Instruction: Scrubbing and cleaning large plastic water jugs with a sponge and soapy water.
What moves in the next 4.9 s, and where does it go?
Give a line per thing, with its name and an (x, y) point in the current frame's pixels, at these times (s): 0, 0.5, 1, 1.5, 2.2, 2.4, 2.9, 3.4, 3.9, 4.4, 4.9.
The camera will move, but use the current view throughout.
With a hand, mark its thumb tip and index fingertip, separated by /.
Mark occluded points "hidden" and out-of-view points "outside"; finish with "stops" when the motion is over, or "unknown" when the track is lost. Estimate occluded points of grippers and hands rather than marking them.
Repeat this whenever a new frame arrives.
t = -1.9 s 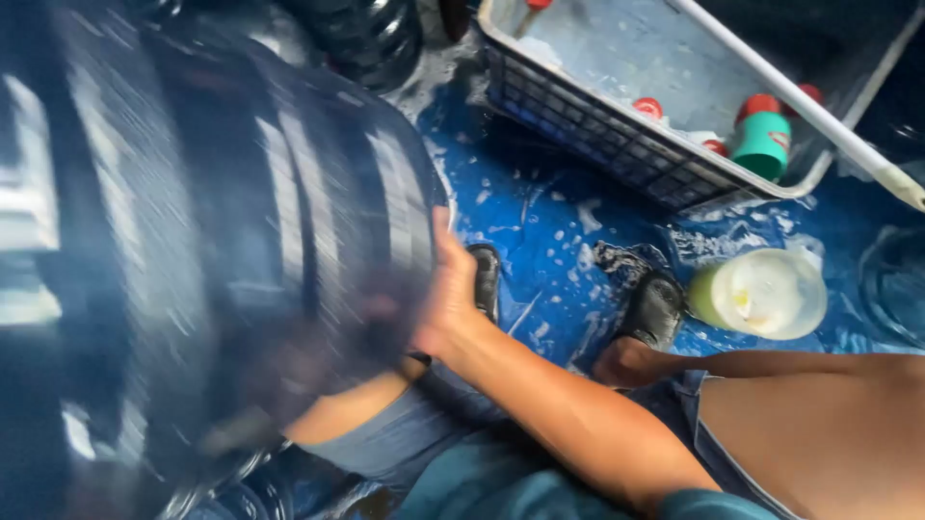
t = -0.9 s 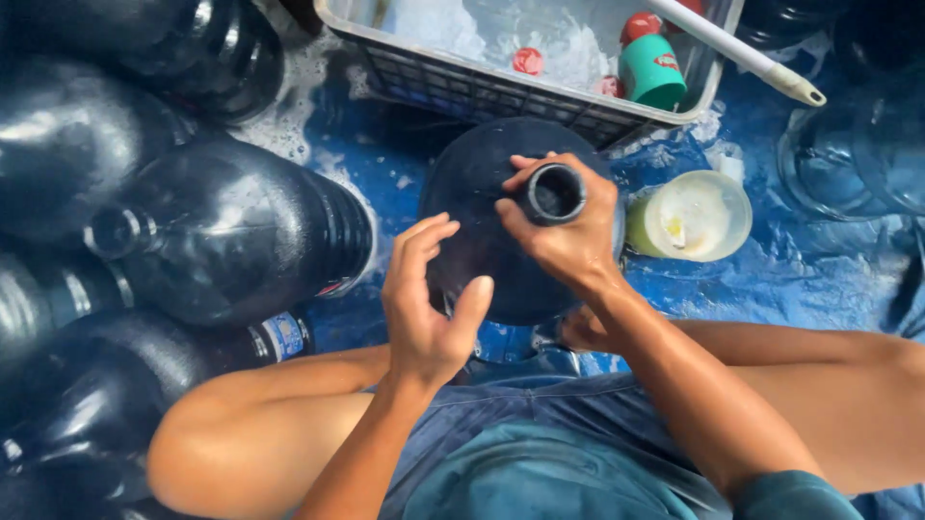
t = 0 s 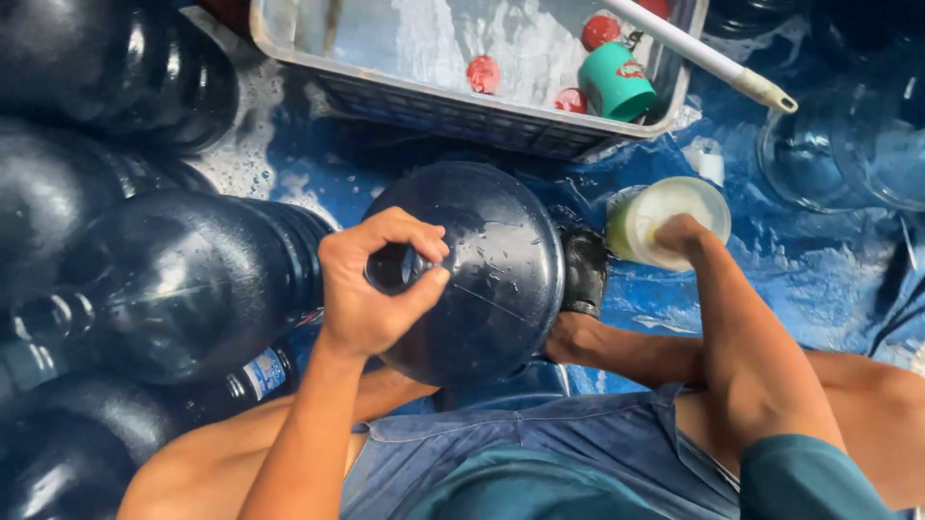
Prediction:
large blue plastic water jug: (465, 274) (433, 279) (435, 279) (431, 273) (437, 260) (440, 273) (444, 273) (435, 271) (434, 269) (440, 286) (440, 283)
yellow sponge: (658, 237) (666, 232) (473, 271) (412, 293) (453, 314) (505, 247) (478, 254) (438, 300) (495, 275) (466, 244) (440, 254)
left hand: (454, 268)/(439, 264) (411, 249)/(405, 209) (429, 218)/(412, 205) (403, 216)/(391, 214) (398, 197)/(390, 197) (425, 221)/(419, 220) (443, 227)/(419, 200) (427, 209)/(389, 181) (407, 190)/(373, 183) (441, 283)/(422, 244) (429, 254)/(415, 212)
right hand: (667, 237)/(669, 238) (695, 220)/(698, 223) (476, 300)/(451, 276) (433, 309)/(413, 273) (474, 349)/(440, 310) (507, 272)/(498, 235) (483, 286)/(469, 247) (470, 322)/(440, 308) (513, 295)/(496, 291) (480, 282)/(465, 271) (474, 271)/(464, 270)

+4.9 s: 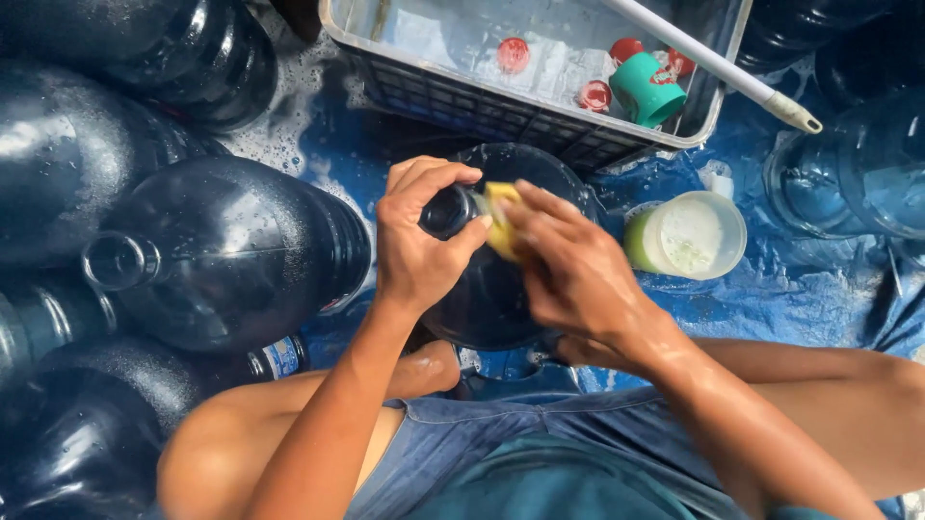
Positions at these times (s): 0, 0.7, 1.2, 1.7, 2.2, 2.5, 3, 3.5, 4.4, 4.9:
large blue plastic water jug: (499, 248) (497, 264) (493, 258) (507, 278) (503, 281) (495, 274) (489, 246) (483, 230) (490, 244) (475, 246)
yellow sponge: (503, 220) (491, 161) (547, 265) (513, 220) (498, 189) (534, 183) (549, 237) (526, 286) (566, 231) (514, 278)
left hand: (489, 221)/(484, 178) (493, 218)/(497, 170) (493, 202)/(469, 161) (512, 262)/(524, 227) (535, 264)/(530, 259) (525, 236)/(517, 234) (461, 182)/(457, 180) (418, 159)/(413, 151) (449, 176)/(424, 148) (439, 172)/(416, 152)
right hand: (526, 243)/(520, 240) (517, 177)/(510, 171) (555, 304)/(549, 303) (539, 250)/(529, 242) (532, 219)/(509, 201) (566, 216)/(533, 187) (550, 282)/(541, 262) (529, 300)/(535, 299) (558, 259)/(560, 260) (510, 306)/(513, 307)

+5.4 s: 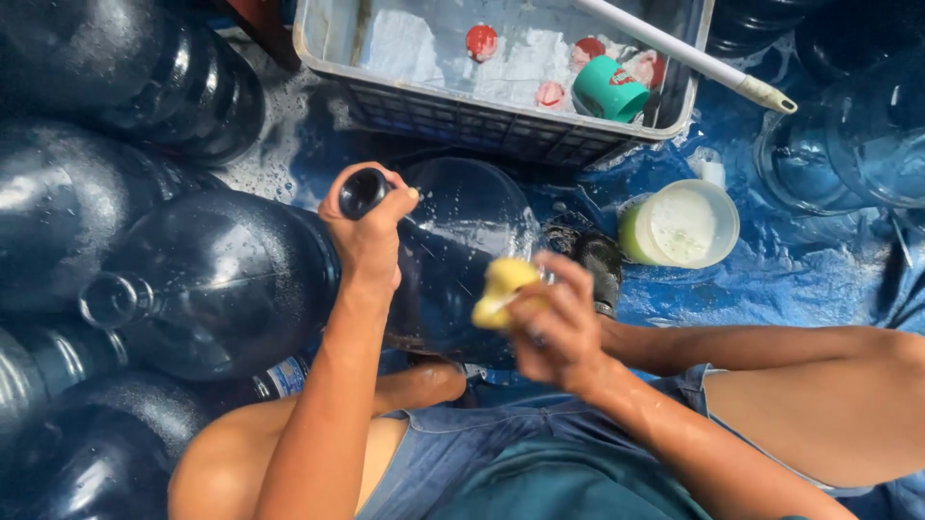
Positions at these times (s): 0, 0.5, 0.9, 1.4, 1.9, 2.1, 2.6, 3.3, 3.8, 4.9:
large blue plastic water jug: (451, 257) (466, 253) (466, 262) (458, 256) (453, 278) (452, 260) (449, 259) (459, 265) (455, 262) (462, 269)
yellow sponge: (506, 292) (539, 238) (530, 241) (483, 289) (520, 247) (473, 295) (527, 230) (519, 232) (483, 296) (454, 249)
left hand: (415, 195)/(393, 186) (411, 224)/(391, 206) (413, 236)/(401, 213) (412, 205)/(387, 187) (399, 234)/(369, 208) (396, 251)/(370, 218) (419, 210)/(371, 156) (428, 225)/(399, 201) (417, 247)/(388, 216) (442, 219)/(413, 204)
right hand: (506, 303)/(509, 302) (532, 270)/(529, 266) (527, 271)/(526, 265) (499, 310)/(489, 303) (523, 273)/(516, 264) (511, 301)/(490, 297) (536, 254)/(519, 244) (537, 258)/(521, 241) (515, 321)/(493, 302) (502, 257)/(444, 236)

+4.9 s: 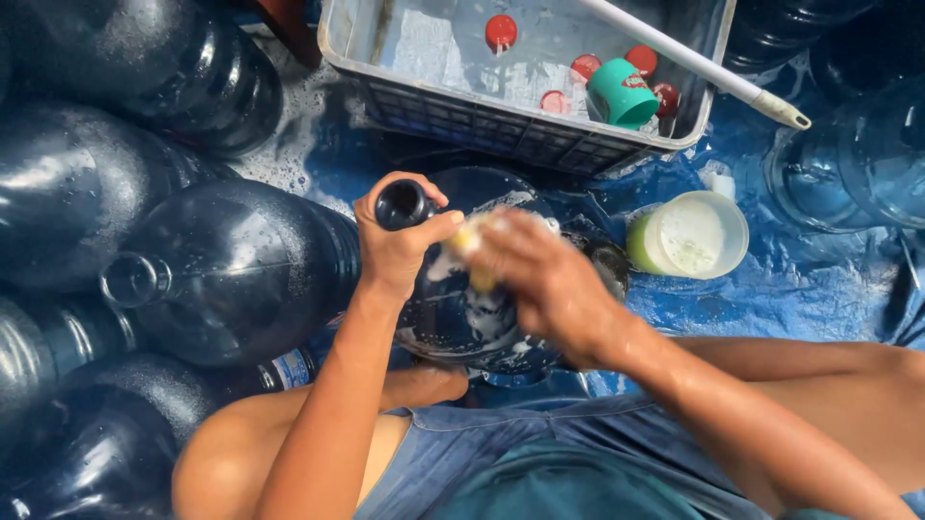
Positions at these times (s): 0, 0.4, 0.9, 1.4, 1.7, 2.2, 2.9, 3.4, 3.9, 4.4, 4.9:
large blue plastic water jug: (480, 272) (479, 266) (475, 265) (482, 267) (493, 281) (474, 270) (488, 283) (493, 281) (482, 275) (470, 269) (464, 260)
yellow sponge: (474, 251) (514, 227) (512, 266) (527, 289) (503, 216) (539, 267) (562, 236) (503, 223) (531, 211) (517, 299) (537, 285)
left hand: (463, 221)/(436, 205) (440, 202)/(408, 185) (448, 220)/(428, 198) (449, 227)/(432, 180) (470, 243)/(469, 211) (447, 196)/(414, 184) (469, 254)/(456, 224) (476, 214)/(450, 198) (435, 198)/(406, 179) (394, 199)/(356, 182) (379, 193)/(341, 183)
right hand: (520, 261)/(465, 238) (536, 260)/(508, 224) (540, 299)/(514, 268) (534, 321)/(529, 286) (520, 233)/(512, 214) (525, 298)/(530, 270) (562, 266)/(564, 238) (513, 255)/(500, 226) (540, 245)/(535, 216) (513, 318)/(518, 301) (532, 297)/(537, 295)

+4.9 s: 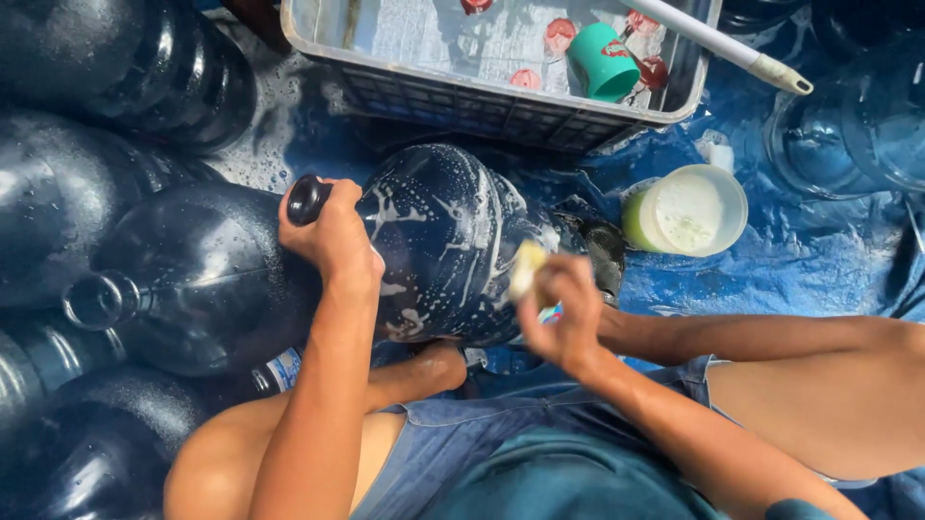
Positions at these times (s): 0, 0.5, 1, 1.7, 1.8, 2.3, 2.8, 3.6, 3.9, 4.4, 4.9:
large blue plastic water jug: (451, 248) (452, 246) (479, 221) (469, 234) (471, 233) (472, 226) (470, 231) (470, 243) (473, 249) (472, 249) (477, 243)
yellow sponge: (528, 270) (534, 231) (522, 222) (527, 220) (515, 267) (537, 249) (514, 264) (507, 258) (520, 217) (505, 277) (475, 311)
left hand: (356, 185)/(314, 177) (359, 188)/(315, 177) (377, 212)/(335, 191) (364, 179)/(324, 175) (356, 178)/(316, 176) (351, 179)/(317, 177) (355, 182)/(321, 176) (380, 192)/(345, 176) (392, 195)/(357, 174) (396, 198)/(363, 174) (391, 192)/(357, 173)
right hand: (523, 283)/(528, 280) (531, 248)/(532, 245) (525, 243)/(522, 234) (523, 253)/(529, 240) (519, 285)/(524, 274) (535, 279)/(530, 268) (525, 286)/(511, 273) (508, 280)/(508, 283) (517, 245)/(526, 251) (502, 298)/(501, 302) (485, 342)/(474, 337)

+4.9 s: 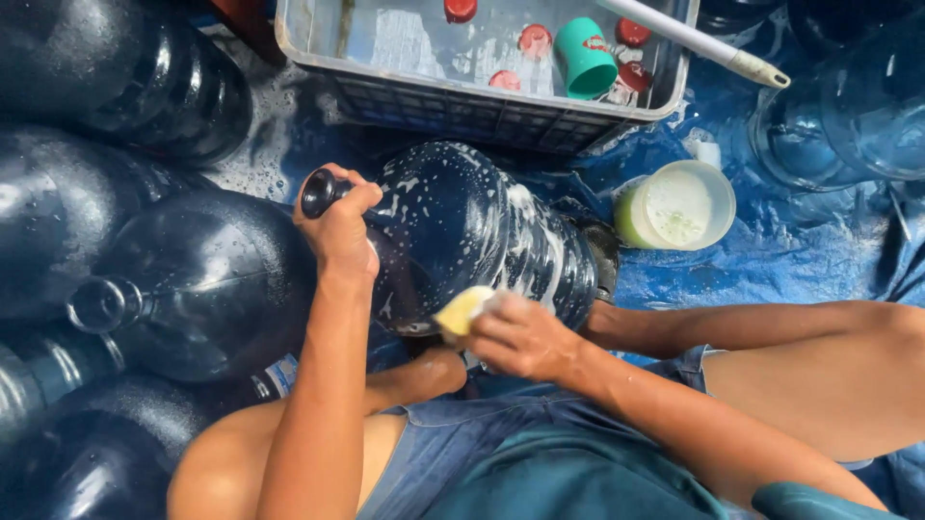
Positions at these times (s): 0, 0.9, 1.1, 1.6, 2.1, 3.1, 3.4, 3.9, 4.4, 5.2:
large blue plastic water jug: (467, 246) (456, 253) (457, 256) (444, 266) (466, 248) (467, 251) (465, 254) (460, 263) (461, 266) (461, 256)
yellow sponge: (465, 311) (517, 262) (511, 228) (514, 260) (512, 257) (513, 190) (512, 280) (498, 261) (475, 276) (506, 253)
left hand: (381, 198)/(346, 180) (370, 172)/(334, 175) (377, 184)/(341, 173) (388, 202)/(353, 188) (376, 187)/(336, 179) (380, 197)/(346, 184) (377, 206)/(342, 190) (377, 218)/(342, 194) (384, 191)/(350, 180) (386, 223)/(346, 199)
right hand: (476, 341)/(465, 337) (524, 277)/(520, 274) (526, 256)/(515, 248) (526, 274)/(519, 269) (523, 262)/(516, 258) (519, 217)/(517, 209) (529, 292)/(518, 279) (507, 288)/(499, 257) (486, 305)/(475, 276) (505, 276)/(498, 248)

